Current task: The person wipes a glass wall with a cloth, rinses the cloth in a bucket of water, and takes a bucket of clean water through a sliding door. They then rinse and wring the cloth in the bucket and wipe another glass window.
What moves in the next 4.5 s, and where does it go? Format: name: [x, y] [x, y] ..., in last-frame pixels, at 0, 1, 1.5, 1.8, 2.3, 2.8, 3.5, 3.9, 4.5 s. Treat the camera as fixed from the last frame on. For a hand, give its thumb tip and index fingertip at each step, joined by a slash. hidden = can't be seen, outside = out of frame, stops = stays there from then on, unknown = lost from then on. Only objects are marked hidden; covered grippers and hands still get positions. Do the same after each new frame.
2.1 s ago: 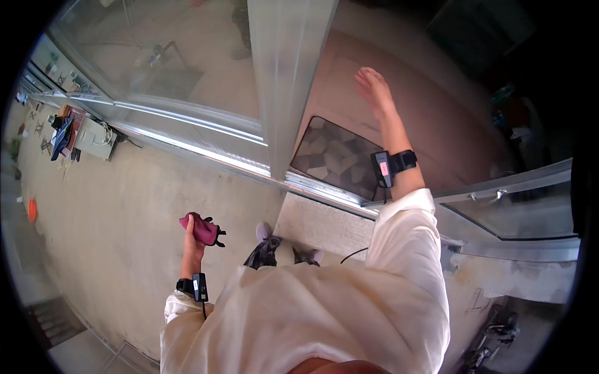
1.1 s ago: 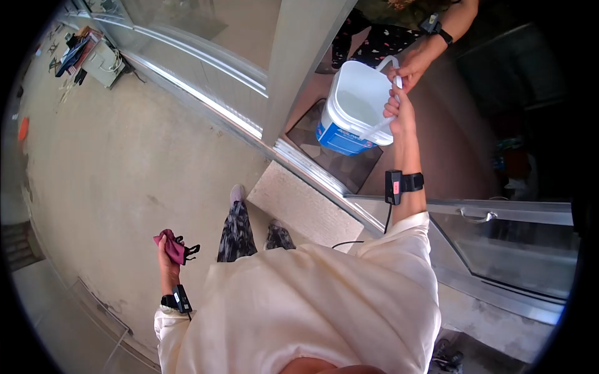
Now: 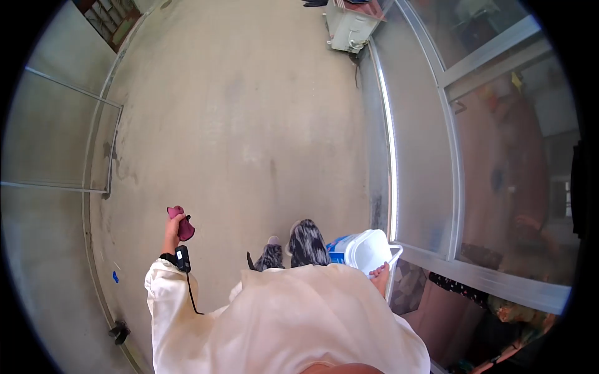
maroon and gray cloth: [183, 225] [174, 80] [189, 7] [189, 6] outside outside outside outside outside
white plastic bucket with blue label: [361, 254] [304, 51] [290, 3] outside outside outside outside outside outside
left hand: [183, 215]/[183, 213] [172, 75]/[171, 79] [182, 9]/[179, 13] [188, 5]/[185, 7] outside outside outside outside outside
right hand: [388, 261]/[384, 267] [323, 52]/[321, 53] [305, 2]/[303, 3] outside outside outside outside outside outside

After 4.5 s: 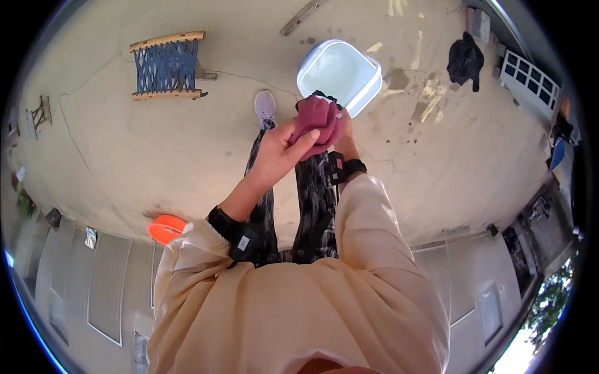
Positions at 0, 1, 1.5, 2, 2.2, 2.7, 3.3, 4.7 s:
maroon and gray cloth: [316, 123] [325, 65] [326, 72] [321, 64] [320, 70] [326, 69] [320, 65] [327, 68]
left hand: [316, 134]/[316, 124] [319, 69]/[313, 66] [320, 69]/[328, 71] [318, 63]/[306, 63] [319, 64]/[306, 66] [315, 64]/[321, 67] [314, 60]/[309, 72] [315, 57]/[309, 67]
right hand: [339, 106]/[335, 108] [323, 80]/[325, 74] [324, 71]/[331, 74] [332, 62]/[333, 63] [332, 67]/[333, 70] [323, 64]/[331, 69] [328, 71]/[334, 65] [337, 73]/[339, 65]

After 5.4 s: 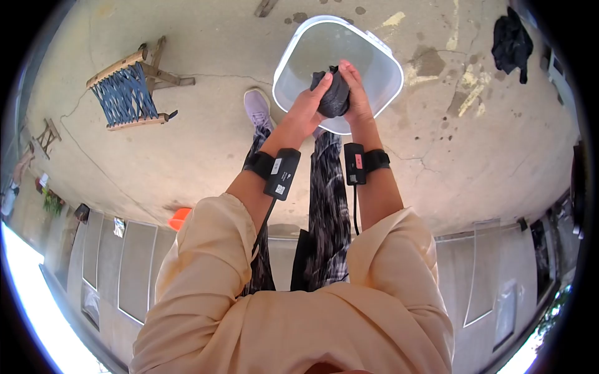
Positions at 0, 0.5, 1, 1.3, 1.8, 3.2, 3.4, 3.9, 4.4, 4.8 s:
maroon and gray cloth: [332, 93] [333, 98] [337, 93] [339, 97] [338, 73] hidden hidden hidden hidden hidden
left hand: [323, 74]/[332, 83] [343, 113]/[340, 107] [344, 89]/[352, 97] [349, 99]/[345, 105] [352, 91]/[340, 94] unknown
right hand: [341, 67]/[338, 64] [321, 73]/[326, 69] [345, 68]/[329, 63] [333, 62]/[328, 65] [329, 50]/[331, 55] unknown

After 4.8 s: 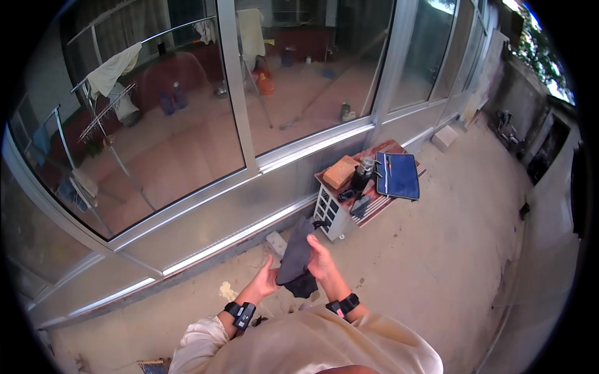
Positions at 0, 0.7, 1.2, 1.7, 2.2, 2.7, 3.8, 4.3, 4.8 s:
maroon and gray cloth: [297, 254] [302, 188] [281, 159] [296, 129] [321, 102] [328, 76] outside outside outside
left hand: [275, 256]/[287, 261] [278, 174]/[278, 174] [265, 140]/[261, 138] [276, 120]/[277, 113] [296, 89]/[291, 90] [326, 73]/[322, 70] [237, 33]/[247, 18] [239, 35]/[247, 20] [241, 36]/[246, 23]
right hand: [309, 238]/[304, 233] [333, 188]/[326, 182] [315, 165]/[316, 167] [325, 129]/[324, 125] [344, 100]/[346, 105] [348, 75]/[347, 72] outside outside outside

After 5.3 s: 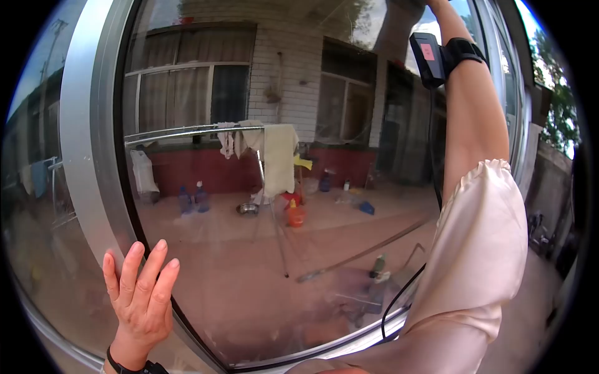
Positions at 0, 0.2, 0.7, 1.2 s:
maroon and gray cloth: [420, 0] [450, 23] [479, 44] [484, 75]

